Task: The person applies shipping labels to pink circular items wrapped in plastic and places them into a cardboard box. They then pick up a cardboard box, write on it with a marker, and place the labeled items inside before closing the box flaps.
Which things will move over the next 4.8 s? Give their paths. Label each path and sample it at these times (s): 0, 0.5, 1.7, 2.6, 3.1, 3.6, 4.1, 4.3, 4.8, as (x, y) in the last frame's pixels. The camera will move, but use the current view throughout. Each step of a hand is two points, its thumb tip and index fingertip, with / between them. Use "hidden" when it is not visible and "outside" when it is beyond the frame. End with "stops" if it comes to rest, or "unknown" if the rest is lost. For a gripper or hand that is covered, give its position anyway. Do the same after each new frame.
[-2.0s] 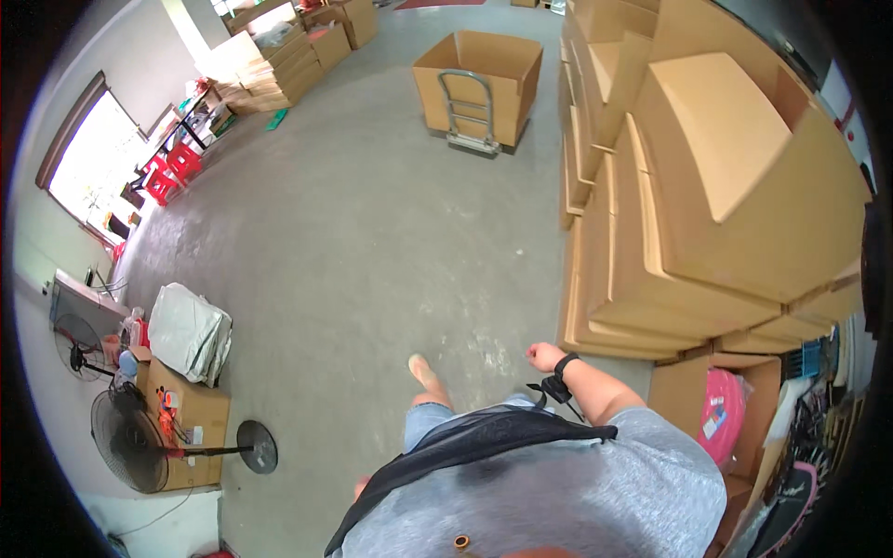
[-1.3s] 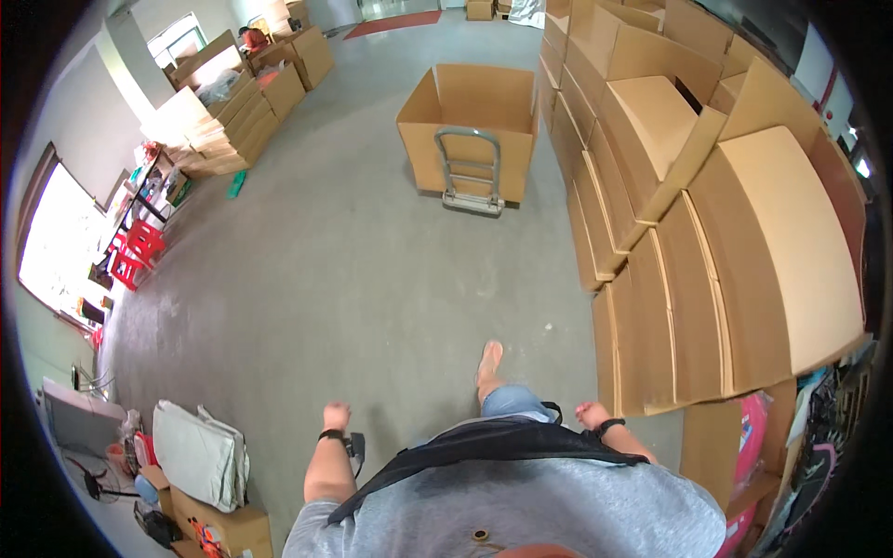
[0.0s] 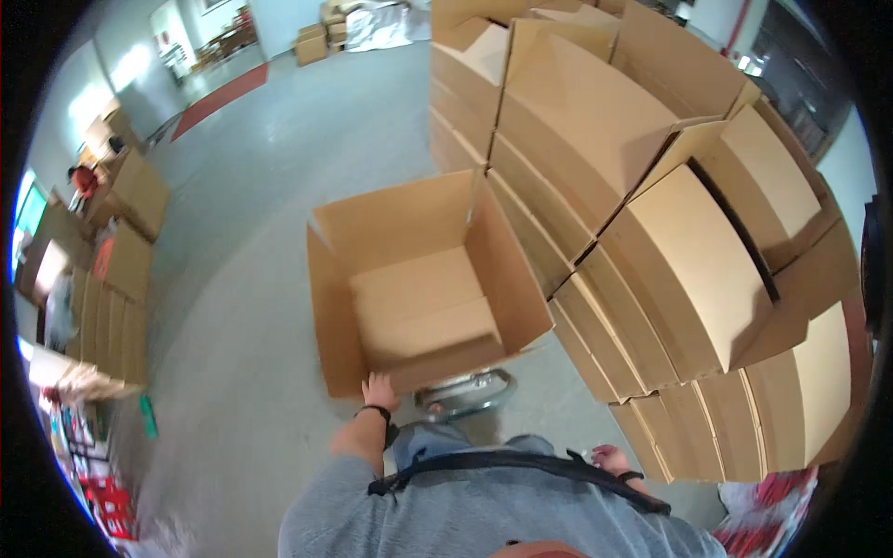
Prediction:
empty cardboard box: (419, 289) (424, 271) (669, 527) outside outside outside (710, 551) (715, 532) (708, 544)
left hand: (394, 398)/(385, 380) (384, 353)/(380, 353) unknown
right hand: (593, 458)/(592, 454) (564, 538)/(564, 537) outside outside outside outside outside outside outside

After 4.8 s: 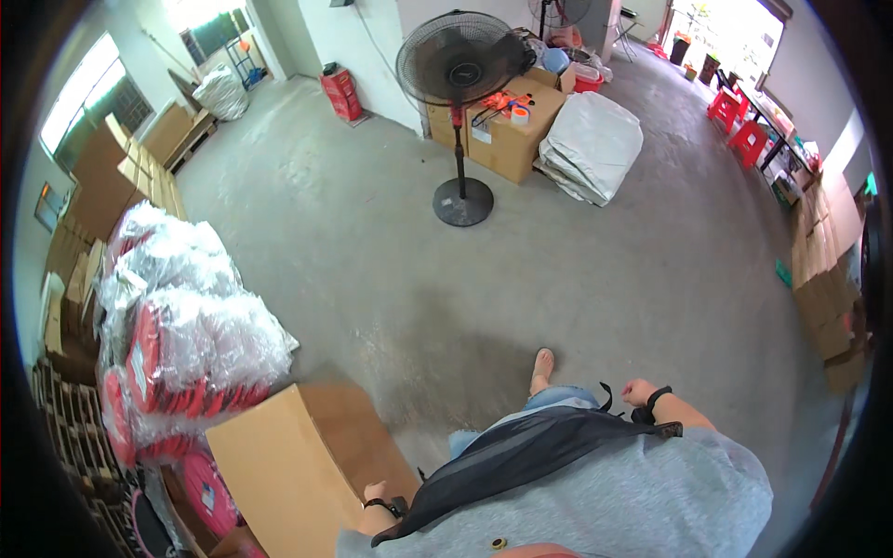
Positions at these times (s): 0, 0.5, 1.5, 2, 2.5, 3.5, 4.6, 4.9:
black marker: hidden hidden hidden (523, 125) (520, 126) (550, 206) (263, 345) (296, 448)
black marker cap: hidden hidden hidden hidden hidden (563, 233) (454, 506) (427, 550)
left hand: (385, 482)/(381, 482) (457, 350)/(449, 349) (468, 206)/(461, 210) (549, 288)/(550, 301) (611, 237)/(614, 251) (565, 223)/(553, 232) (425, 488)/(441, 484) (419, 545)/(434, 542)
right hand: (623, 398)/(623, 393) (633, 330)/(632, 330) (581, 175)/(581, 179) (532, 129)/(534, 132) (528, 126)/(531, 130) (545, 194)/(539, 199) (267, 363)/(277, 370) (289, 452)/(297, 458)

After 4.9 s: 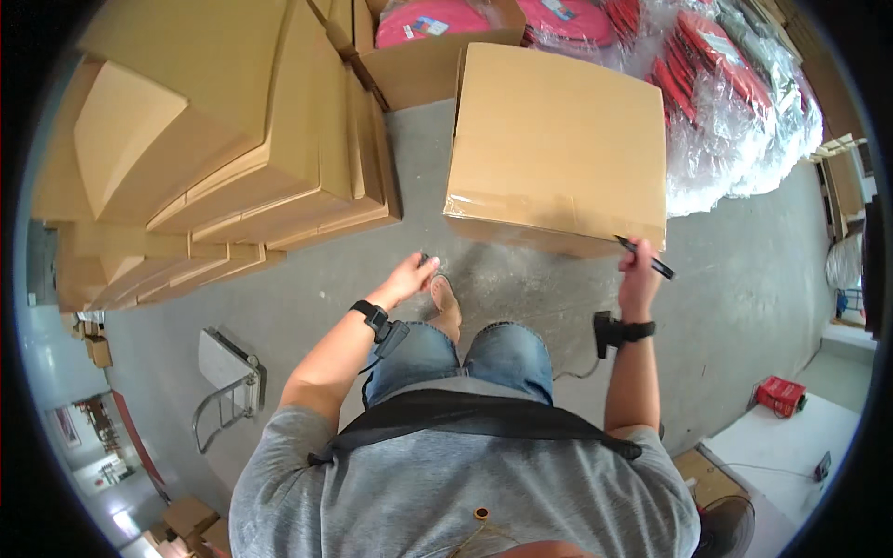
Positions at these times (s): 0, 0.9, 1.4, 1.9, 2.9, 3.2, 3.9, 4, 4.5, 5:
black marker: (645, 257) (495, 202) (489, 201) (490, 205) (496, 204) (507, 209) (505, 207) (506, 209) (542, 232) (544, 289)
black marker cap: (424, 259) (441, 194) (439, 198) (438, 198) (438, 196) (438, 196) (436, 195) (436, 195) (436, 194) (440, 233)
left hand: (438, 260)/(428, 272) (450, 192)/(444, 199) (450, 192)/(443, 200) (450, 194)/(443, 200) (448, 192)/(442, 199) (449, 193)/(442, 198) (446, 192)/(441, 198) (446, 192)/(440, 198) (445, 191)/(440, 198) (440, 237)/(442, 233)
right hand: (646, 243)/(632, 240) (483, 191)/(489, 192) (479, 192)/(485, 191) (480, 195)/(484, 194) (485, 194)/(489, 194) (495, 195)/(499, 196) (496, 192)/(500, 193) (496, 194)/(500, 194) (532, 213)/(533, 214) (544, 284)/(544, 273)

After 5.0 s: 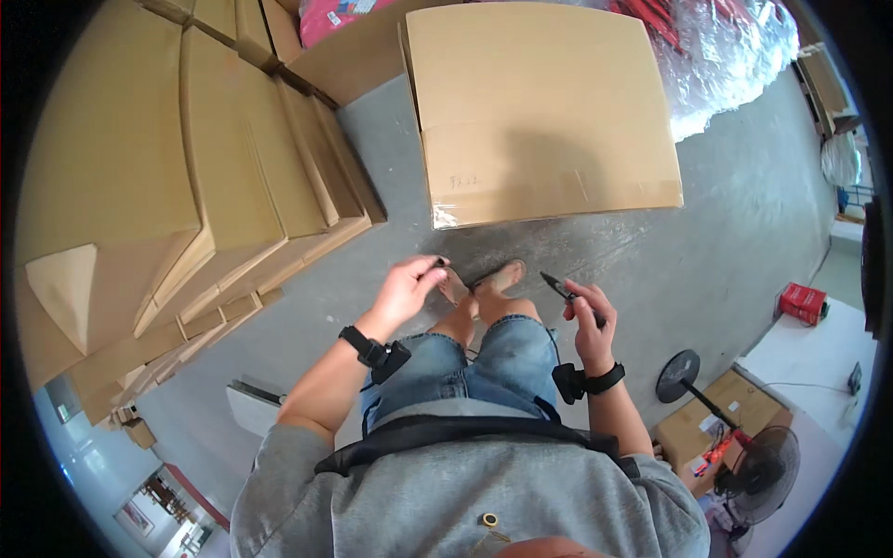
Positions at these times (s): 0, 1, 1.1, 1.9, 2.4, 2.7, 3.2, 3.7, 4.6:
black marker: (572, 299) (643, 545) (640, 549) (675, 532) (689, 506) (687, 489) (663, 479) (686, 451) hidden
black marker cap: (440, 264) (659, 530) (657, 535) (690, 524) (702, 502) (699, 489) hidden hidden hidden
left hand: (442, 270)/(441, 262) (649, 534)/(661, 528) (647, 539)/(659, 534) (685, 528)/(691, 522) (700, 505)/(701, 497) (698, 493)/(700, 485) (687, 466)/(687, 457) (626, 482)/(620, 474) (568, 551)/(564, 541)
right hand: (573, 301)/(570, 286) outside outside (688, 542)/(683, 543) (699, 512)/(695, 513) (694, 497)/(692, 497) (666, 483)/(664, 482) (664, 462)/(661, 461) (668, 436)/(668, 432)

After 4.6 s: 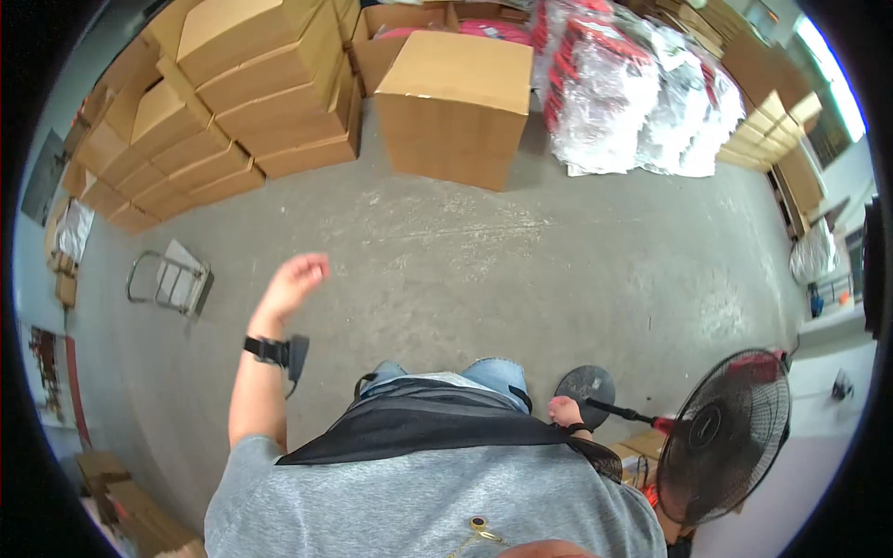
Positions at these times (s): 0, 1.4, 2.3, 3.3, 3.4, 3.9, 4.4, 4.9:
empty cardboard box: (455, 106) (455, 106) (454, 110) (538, 89) (551, 90) (559, 152) (481, 87) (481, 87)
left hand: (321, 275)/(326, 265) outside (348, 149)/(346, 159) (306, 217)/(302, 224) (298, 231)/(296, 237) (332, 183)/(328, 187) (314, 149)/(311, 156) (356, 71)/(352, 76)
right hand: (551, 404)/(552, 402) (561, 214)/(562, 214) (527, 80)/(530, 86) (617, 89)/(619, 94) (627, 99)/(628, 103) (534, 190)/(542, 199) (490, 169)/(491, 180) (505, 64)/(508, 68)

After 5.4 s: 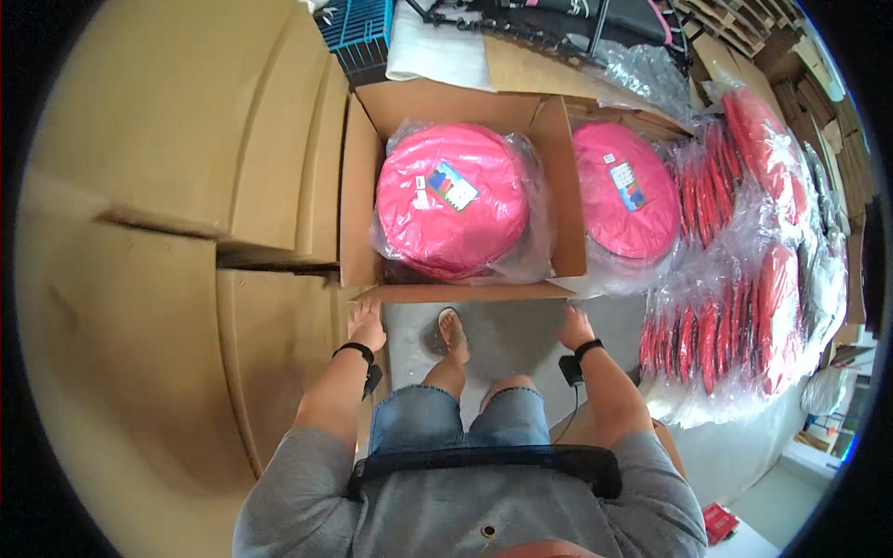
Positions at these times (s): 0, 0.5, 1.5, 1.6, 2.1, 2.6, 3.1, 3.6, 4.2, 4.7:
cardboard box of pink discs: (460, 193) (457, 214) (457, 208) (459, 208) (461, 228) (464, 204) (463, 221) (461, 229) stops
left hand: (380, 329)/(376, 301) (398, 324)/(397, 325) (396, 287)/(394, 289) (393, 255)/(396, 238) (433, 281)/(431, 255) (437, 287)/(436, 257) (431, 281)/(436, 257) (439, 264)/(433, 242) (423, 237)/(419, 222) (424, 245)/(419, 221)
right hand: (563, 325)/(566, 307) (525, 323)/(521, 320) (534, 288)/(532, 287) (534, 257)/(534, 254) (516, 226)/(523, 209) (481, 104)/(478, 82) (485, 163)/(480, 148) (481, 227)/(479, 213) stops

